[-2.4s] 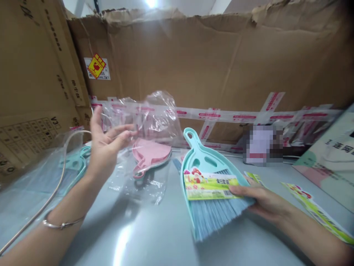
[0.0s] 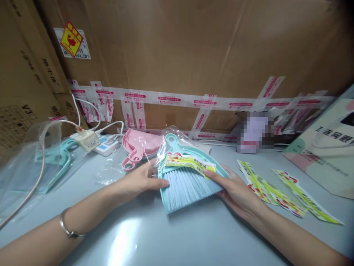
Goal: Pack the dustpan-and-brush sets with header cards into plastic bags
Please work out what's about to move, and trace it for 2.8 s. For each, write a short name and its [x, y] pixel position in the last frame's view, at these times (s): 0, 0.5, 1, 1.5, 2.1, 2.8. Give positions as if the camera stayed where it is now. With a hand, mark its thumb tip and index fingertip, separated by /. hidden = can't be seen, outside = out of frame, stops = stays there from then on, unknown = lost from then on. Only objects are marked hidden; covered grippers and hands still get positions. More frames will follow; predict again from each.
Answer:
teal dustpan-and-brush set with header card: [187, 173] [187, 166] [182, 175] [182, 176] [183, 188] [179, 183]
left hand: [171, 183]/[174, 161] [168, 169]/[169, 154] [169, 167]/[172, 160] [171, 174]/[172, 162] [171, 178]/[175, 169] [167, 166]/[172, 166]
right hand: [203, 170]/[203, 165] [204, 170]/[202, 162] [201, 172]/[199, 169] [201, 172]/[203, 164] [198, 182]/[201, 156] [201, 166]/[192, 162]

